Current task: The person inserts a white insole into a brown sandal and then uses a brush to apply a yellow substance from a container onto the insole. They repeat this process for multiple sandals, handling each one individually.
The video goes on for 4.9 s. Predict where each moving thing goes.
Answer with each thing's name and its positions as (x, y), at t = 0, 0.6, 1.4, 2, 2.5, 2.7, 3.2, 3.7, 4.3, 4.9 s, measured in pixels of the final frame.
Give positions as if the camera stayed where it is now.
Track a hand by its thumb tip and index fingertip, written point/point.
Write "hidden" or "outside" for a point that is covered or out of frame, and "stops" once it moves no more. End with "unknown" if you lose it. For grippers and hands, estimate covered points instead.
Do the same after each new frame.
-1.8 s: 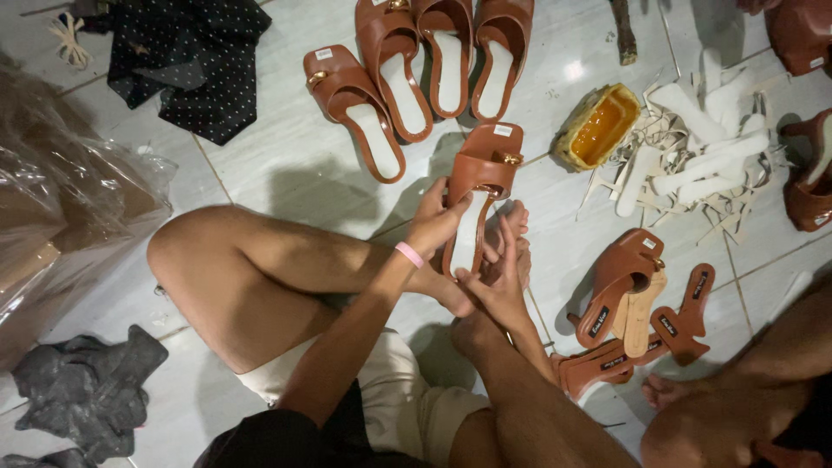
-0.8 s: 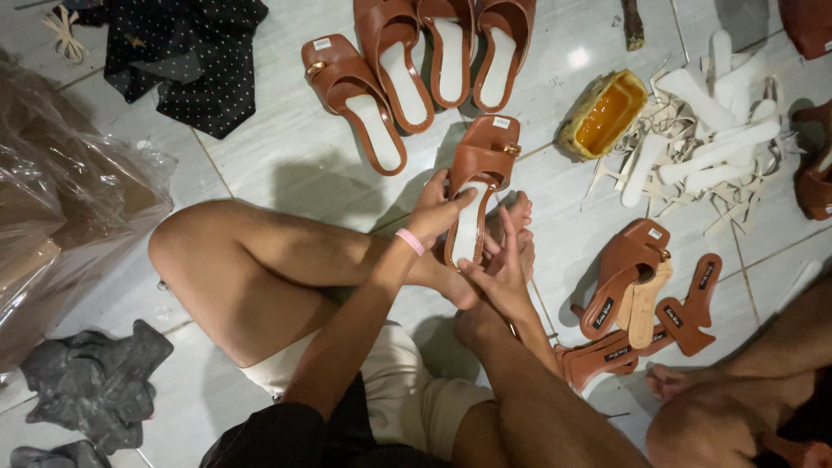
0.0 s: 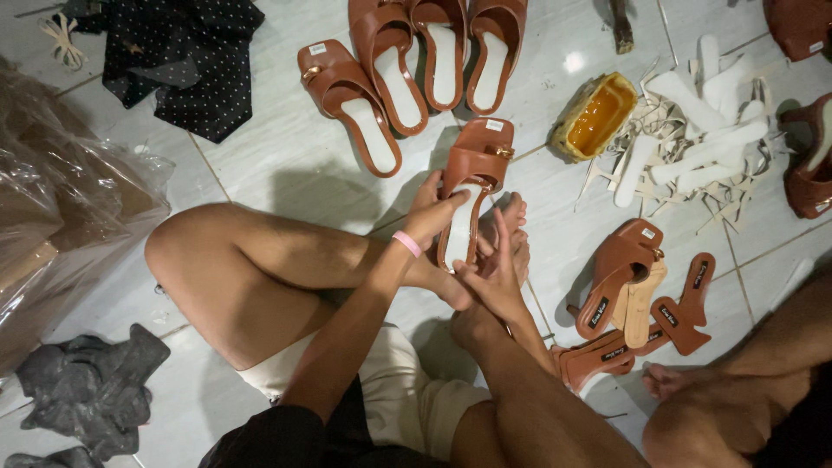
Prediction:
brown sandal with white insole: (471, 194) (468, 190) (460, 169) (455, 170) (467, 166) stops
glue brush with red tip: (620, 21) (620, 21) outside (745, 6) (725, 86) (684, 65) (654, 77) (722, 106) (689, 180) (470, 182)
left hand: (471, 190)/(463, 173) (476, 186)/(469, 176) (428, 212)/(416, 176) (445, 212)/(432, 197) (529, 213)/(525, 187) (571, 181)/(548, 128) (587, 158)/(565, 112) (574, 178)/(553, 125) (455, 248)/(421, 190) (459, 244)/(419, 185)
right hand: (457, 266)/(497, 212) (463, 253)/(493, 211) (612, 43)/(643, 6) (717, 16)/outside (677, 97)/(685, 92) (643, 78)/(654, 78) (624, 88)/(637, 92) (697, 102)/(694, 115) (657, 179)/(650, 175) (472, 193)/(468, 179)

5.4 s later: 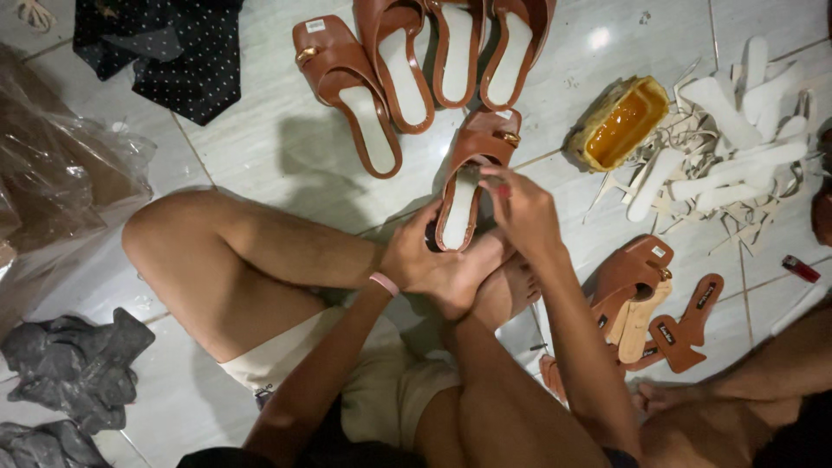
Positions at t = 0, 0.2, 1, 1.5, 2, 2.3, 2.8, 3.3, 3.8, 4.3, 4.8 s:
glue brush with red tip: (491, 179) (478, 225) (496, 190) (488, 188) (513, 204) (701, 140) (664, 128) (830, 200) (466, 252) (465, 267) (479, 270)
right hand: (494, 190)/(488, 168) (480, 229)/(472, 204) (493, 199)/(484, 175) (493, 198)/(480, 175) (508, 211)/(503, 195) (679, 132)/(689, 122) (648, 123)/(661, 122) (824, 193)/(826, 190) (471, 263)/(462, 238) (478, 265)/(464, 248) (490, 268)/(470, 253)

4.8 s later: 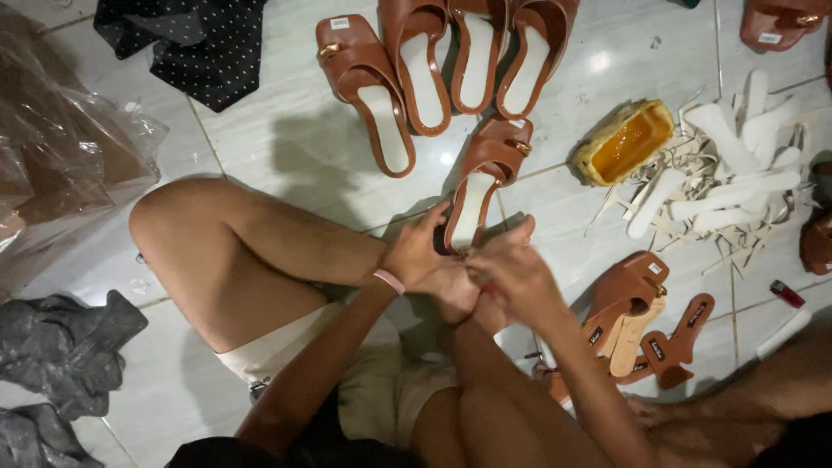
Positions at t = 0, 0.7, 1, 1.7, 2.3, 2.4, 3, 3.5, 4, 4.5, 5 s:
glue brush with red tip: (482, 276) (490, 236) (501, 206) (487, 210) (482, 208) (501, 186) (517, 173) (656, 185) (711, 173) (681, 139) (710, 184)
right hand: (493, 274)/(475, 258) (484, 241)/(483, 232) (488, 212)/(490, 204) (481, 217)/(485, 205) (473, 216)/(478, 205) (488, 200)/(491, 193) (505, 175)/(508, 169) (628, 184)/(635, 176) (701, 159)/(705, 158) (668, 133)/(671, 141) (706, 176)/(710, 173)

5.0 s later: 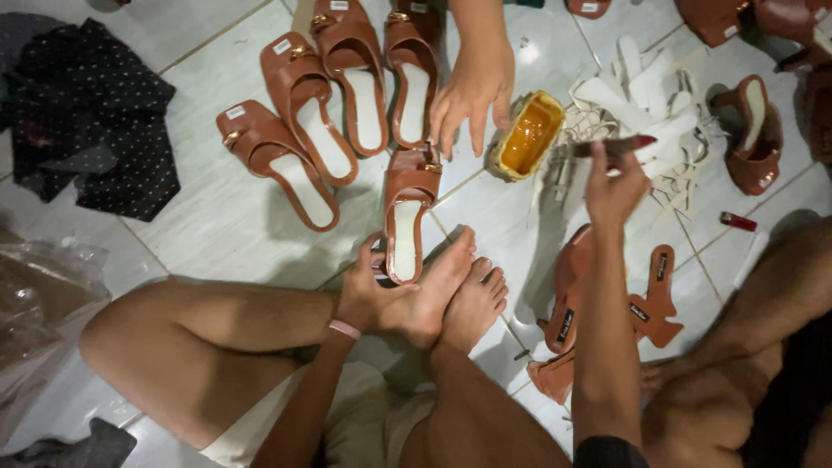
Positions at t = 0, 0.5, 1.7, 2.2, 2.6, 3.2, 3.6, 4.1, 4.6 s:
glue brush with red tip: (611, 147) (465, 231) (421, 210) (422, 209) (445, 213) (432, 270) (425, 302) (435, 297) (446, 285)
right hand: (603, 141)/(608, 138) (472, 237)/(458, 220) (424, 216)/(406, 203) (424, 215)/(408, 201) (446, 218)/(430, 205) (434, 274)/(415, 260) (442, 297)/(413, 281) (444, 291)/(420, 280) (439, 282)/(423, 271)

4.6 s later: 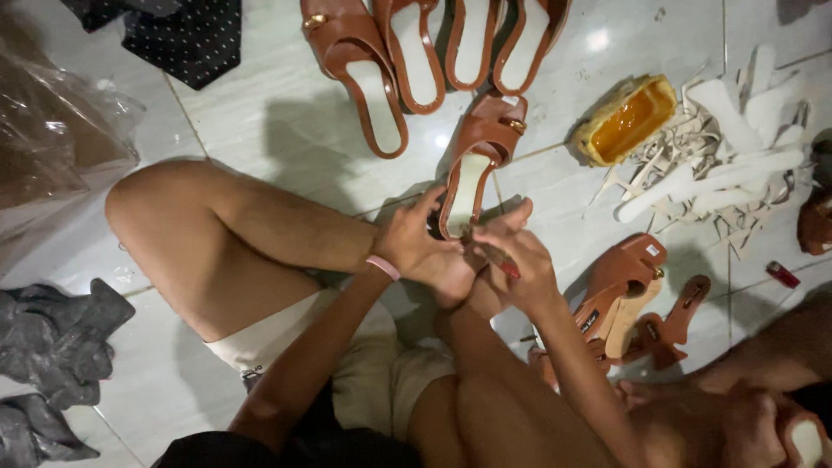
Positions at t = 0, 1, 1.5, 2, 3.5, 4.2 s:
brown sandal with white insole: (478, 165) (478, 164) (478, 166) (516, 213) (617, 235) (617, 235)
glue brush with red tip: (491, 254) (507, 247) (585, 260) (572, 301) (542, 301) (509, 276)
left hand: (459, 249)/(443, 185) (460, 247)/(443, 186) (455, 250)/(441, 186) (466, 303)/(460, 235) (421, 208)/(463, 217) (394, 160)/(344, 106)
right hand: (483, 248)/(474, 232) (502, 249)/(496, 230) (572, 257)/(578, 246) (568, 298)/(608, 284) (527, 299)/(566, 278) (489, 272)/(512, 254)

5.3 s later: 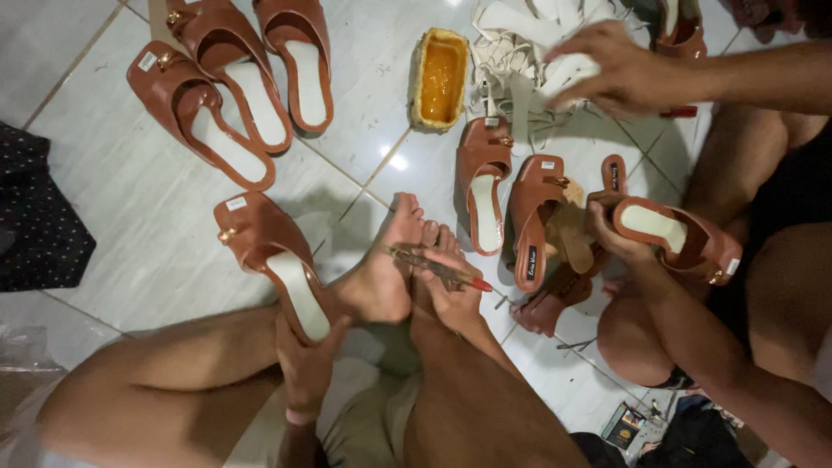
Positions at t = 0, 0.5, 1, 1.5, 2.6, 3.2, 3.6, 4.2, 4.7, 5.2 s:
glue brush with red tip: (439, 268) (468, 237) (469, 224) (480, 220) (481, 84) (454, 69) (504, 60) (611, 80) (366, 173) (396, 206)
brown sandal with white insole: (276, 264) (336, 205) (362, 195) (351, 190) stops
left hand: (348, 323)/(314, 307) (375, 280)/(341, 243) (378, 270)/(358, 231) (365, 263)/(347, 215) (373, 269)/(348, 217) (373, 269)/(348, 217) (374, 267)/(349, 219) (374, 268)/(350, 215) (376, 266)/(351, 215) (380, 267)/(356, 217)
right hand: (424, 272)/(428, 254) (453, 236)/(461, 219) (456, 226)/(465, 207) (464, 221)/(475, 202) (466, 84)/(472, 77) (437, 82)/(451, 78) (487, 64)/(491, 57) (577, 80)/(574, 79) (363, 180)/(355, 167) (397, 213)/(375, 203)

